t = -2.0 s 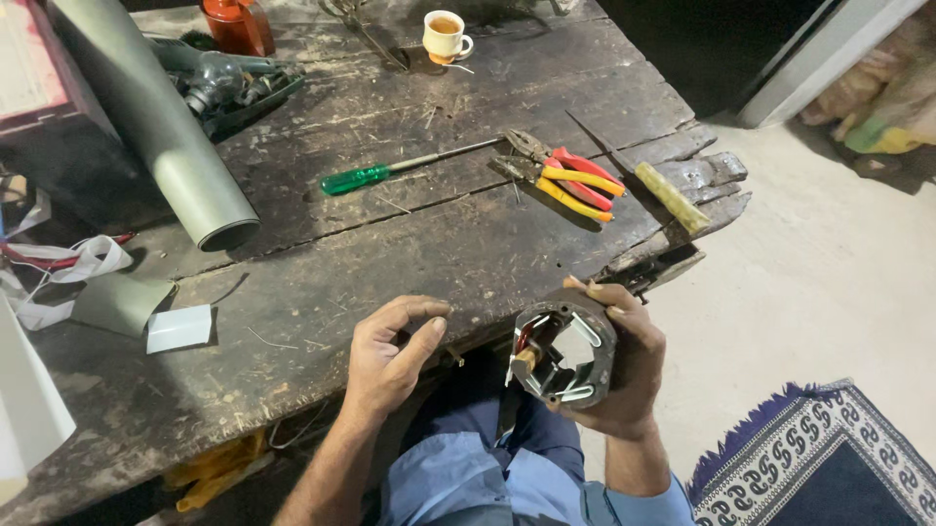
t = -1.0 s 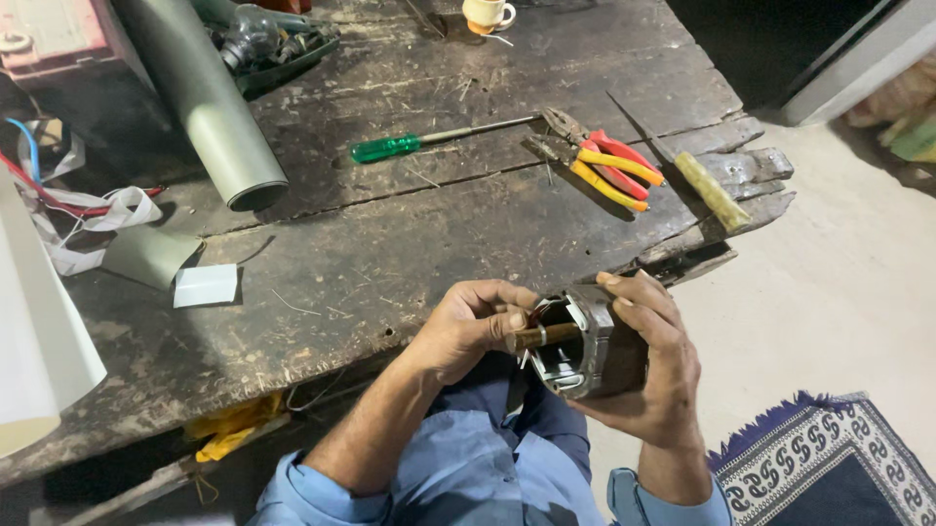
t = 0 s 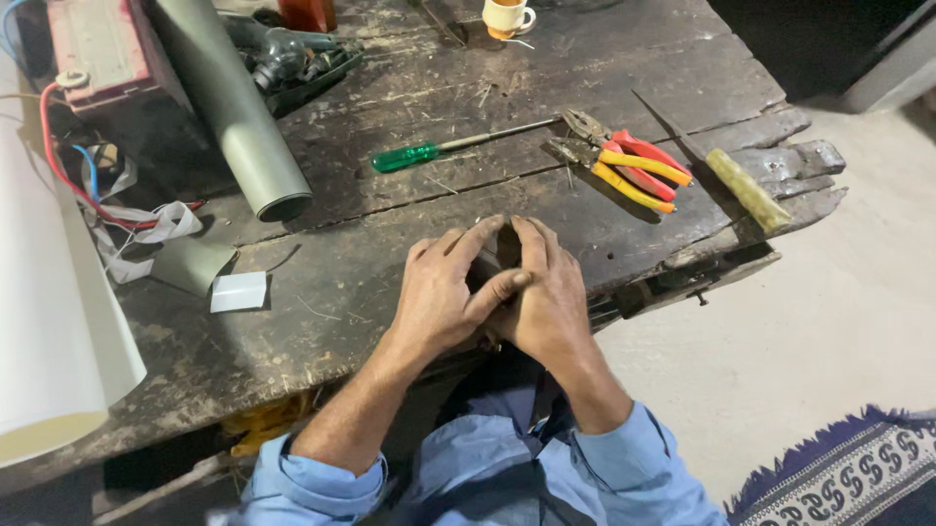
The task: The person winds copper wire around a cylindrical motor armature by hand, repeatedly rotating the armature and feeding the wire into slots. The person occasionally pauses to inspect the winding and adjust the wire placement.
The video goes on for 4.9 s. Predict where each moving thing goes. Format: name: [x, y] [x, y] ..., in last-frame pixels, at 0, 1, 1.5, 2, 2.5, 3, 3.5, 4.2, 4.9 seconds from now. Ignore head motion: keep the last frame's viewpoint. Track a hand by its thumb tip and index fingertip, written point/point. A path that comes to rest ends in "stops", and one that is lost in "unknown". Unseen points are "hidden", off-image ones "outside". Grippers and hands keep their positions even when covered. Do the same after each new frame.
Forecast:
cylindrical metal motor core with wooden rod: [493, 270] [493, 265] [488, 263] [481, 258] stops
thin copper wire: [515, 311] [519, 325] [573, 456] [604, 415] [502, 310] [511, 351] [523, 329] [511, 317] [504, 288]
left hand: [520, 280]/[493, 218] [498, 275]/[500, 232] [489, 264]/[494, 218] [578, 426]/[572, 409] [475, 313]/[485, 327] [470, 309]/[475, 307] [428, 224]/[420, 195] [471, 212]/[478, 200] [420, 220]/[415, 199]
right hand: [488, 300]/[524, 221] [541, 354]/[538, 334] [579, 470]/[580, 451] [627, 412]/[639, 407] [536, 325]/[529, 301] [528, 353]/[536, 336] [546, 335]/[555, 322] [523, 336]/[533, 327] [518, 304]/[510, 286]

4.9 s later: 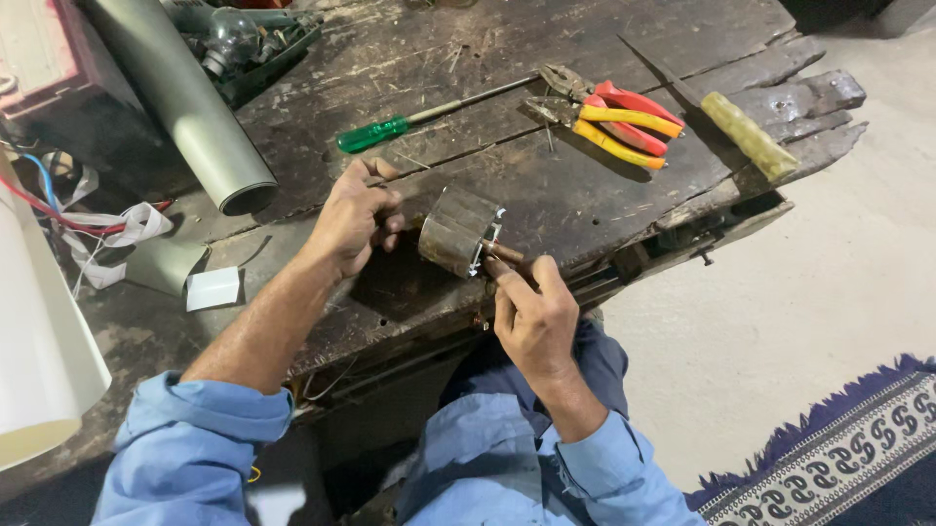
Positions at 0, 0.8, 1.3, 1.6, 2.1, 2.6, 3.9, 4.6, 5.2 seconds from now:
cylindrical metal motor core with wooden rod: [461, 231] [460, 229] [455, 226] [453, 229] [452, 235] [456, 245] [480, 243] [504, 257] [505, 293]
thin copper wire: [487, 263] [490, 249] [526, 249] [528, 257] [531, 274] [550, 311] hidden hidden [489, 273]
left hand: [398, 199]/[391, 177] [398, 231]/[395, 208] [414, 229]/[415, 195] [411, 235]/[410, 204] [404, 238]/[421, 211] [402, 239]/[427, 214] [506, 289]/[511, 233] [435, 336]/[415, 268] [448, 339]/[424, 261]
right hand: [503, 278]/[492, 260] [510, 275]/[498, 250] [551, 258]/[544, 243] [550, 274]/[544, 267] [613, 341]/[605, 327] [623, 368]/[613, 355] [648, 418]/[664, 395] [512, 300]/[527, 205] [502, 327]/[544, 259]

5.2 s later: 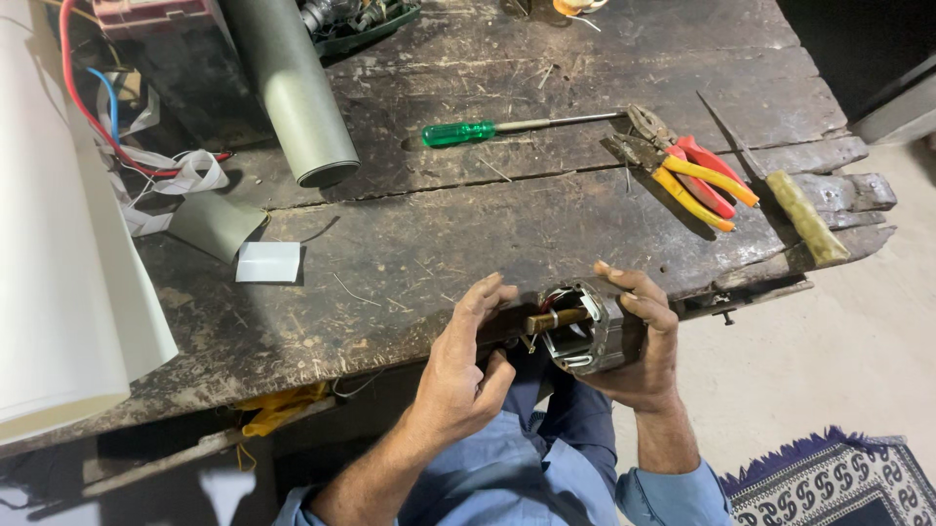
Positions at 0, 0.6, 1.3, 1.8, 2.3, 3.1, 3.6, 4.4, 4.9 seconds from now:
cylindrical metal motor core with wooden rod: [582, 326] [585, 305] [562, 272] stops
thin copper wire: [553, 300] [534, 302] [578, 340] [601, 432] [600, 341] [554, 353] [550, 331] [547, 318] [557, 311]
left hand: [499, 358]/[495, 275] [507, 361]/[495, 271] [559, 424]/[584, 398] [579, 393]/[575, 375] [602, 368]/[588, 379] [526, 327]/[542, 336] [513, 230]/[497, 191] [553, 266]/[562, 214] [535, 259]/[532, 207]
right hand: [549, 353]/[624, 300] [559, 345]/[606, 265] [581, 352]/[606, 321] [630, 476]/[634, 458] [642, 335]/[641, 329] [562, 368]/[571, 349] [564, 354]/[563, 340] [555, 340]/[572, 337] [560, 344]/[567, 326]

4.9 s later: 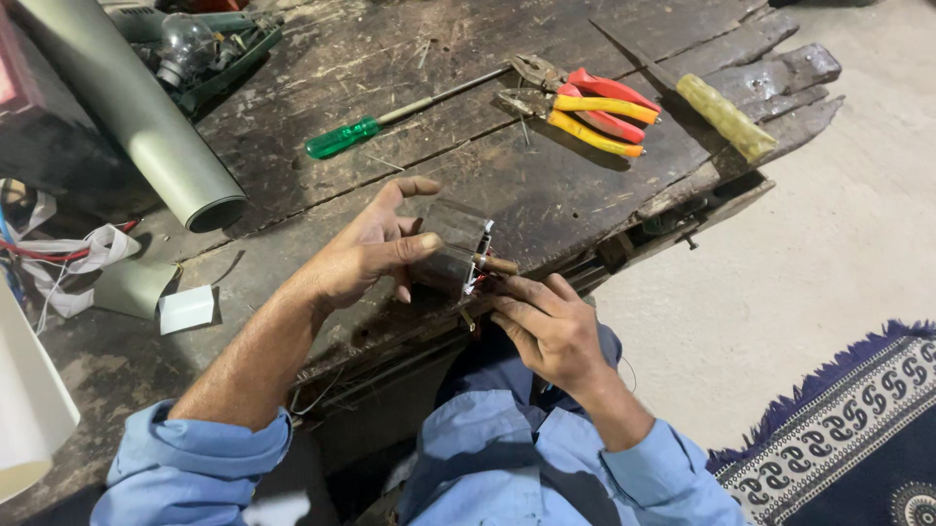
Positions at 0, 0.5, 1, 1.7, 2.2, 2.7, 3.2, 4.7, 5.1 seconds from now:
thin copper wire: [483, 283] [483, 274] [482, 267] [483, 248] [484, 250] [502, 235] [500, 246] [529, 321] [542, 344]
left hand: [431, 240]/[433, 188] [398, 249]/[404, 204] [383, 248]/[361, 216] [384, 237]/[382, 227] [378, 246]/[383, 240] [381, 267]/[388, 219] [385, 255]/[390, 228] [479, 292]/[494, 234] [477, 298]/[489, 239]
right hand: [494, 314]/[494, 296] [492, 290]/[497, 275] [494, 287]/[487, 272] [497, 284]/[505, 264] [504, 275]/[491, 250] [533, 249]/[524, 235] [525, 256]/[529, 250] [555, 341]/[579, 372] [620, 411]/[647, 436]

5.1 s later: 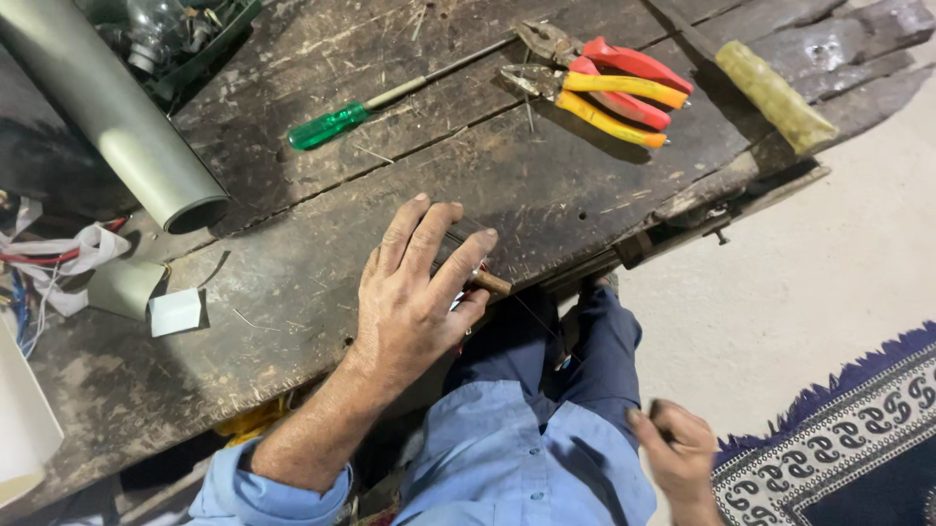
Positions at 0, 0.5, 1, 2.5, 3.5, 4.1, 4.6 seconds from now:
cylindrical metal motor core with wooden rod: [453, 260] [448, 253] [465, 246] [447, 234] stops
thin copper wire: [553, 336] hidden hidden [516, 385] [487, 297] [491, 288] [497, 274]
left hand: [475, 299]/[486, 239] [493, 292]/[509, 212] [534, 441]/[533, 429] [499, 413]/[501, 403] [447, 296]/[472, 327] [418, 304]/[421, 284] [435, 199]/[444, 153]
right hand: [632, 411]/[659, 440] [605, 353]/[636, 306] [484, 298]/[512, 170] [557, 303]/[590, 265] [513, 293]/[507, 282] [523, 305]/[526, 294] [515, 293]/[526, 288]

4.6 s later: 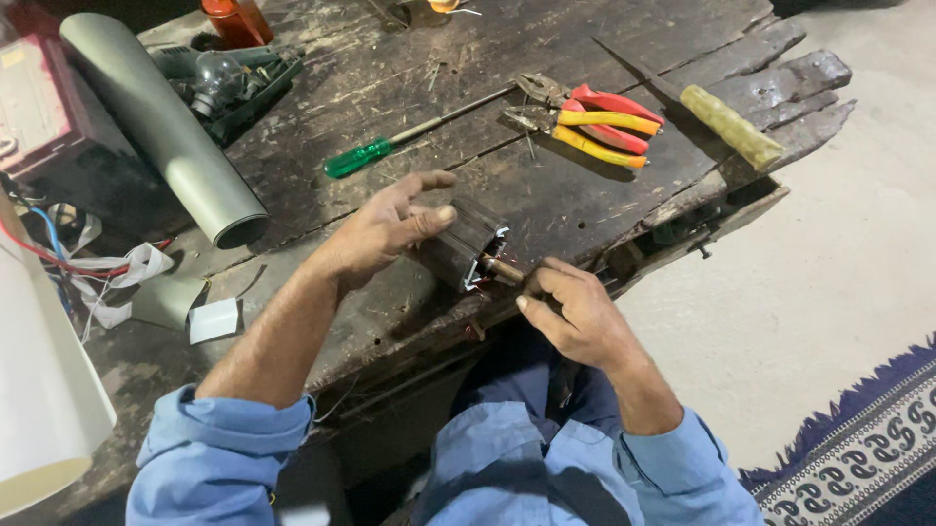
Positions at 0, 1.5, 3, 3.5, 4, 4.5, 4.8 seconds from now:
cylindrical metal motor core with wooden rod: [462, 244] [470, 253] [455, 247] [455, 247] [447, 245] stops
thin copper wire: [505, 286] [503, 282] [486, 266] [489, 256] [497, 248] [495, 256] [495, 259]
left hand: [451, 217]/[455, 183] [441, 267]/[453, 197] [404, 258]/[398, 242] [398, 258]/[390, 252] [387, 261]/[398, 234] [410, 248]/[416, 218] [402, 249]/[407, 218]
right hand: [521, 302]/[531, 298] [527, 302]/[514, 288] [496, 296]/[485, 276] [509, 290]/[496, 272] [524, 264]/[510, 244] [522, 267]/[528, 266] [519, 271]/[520, 264]

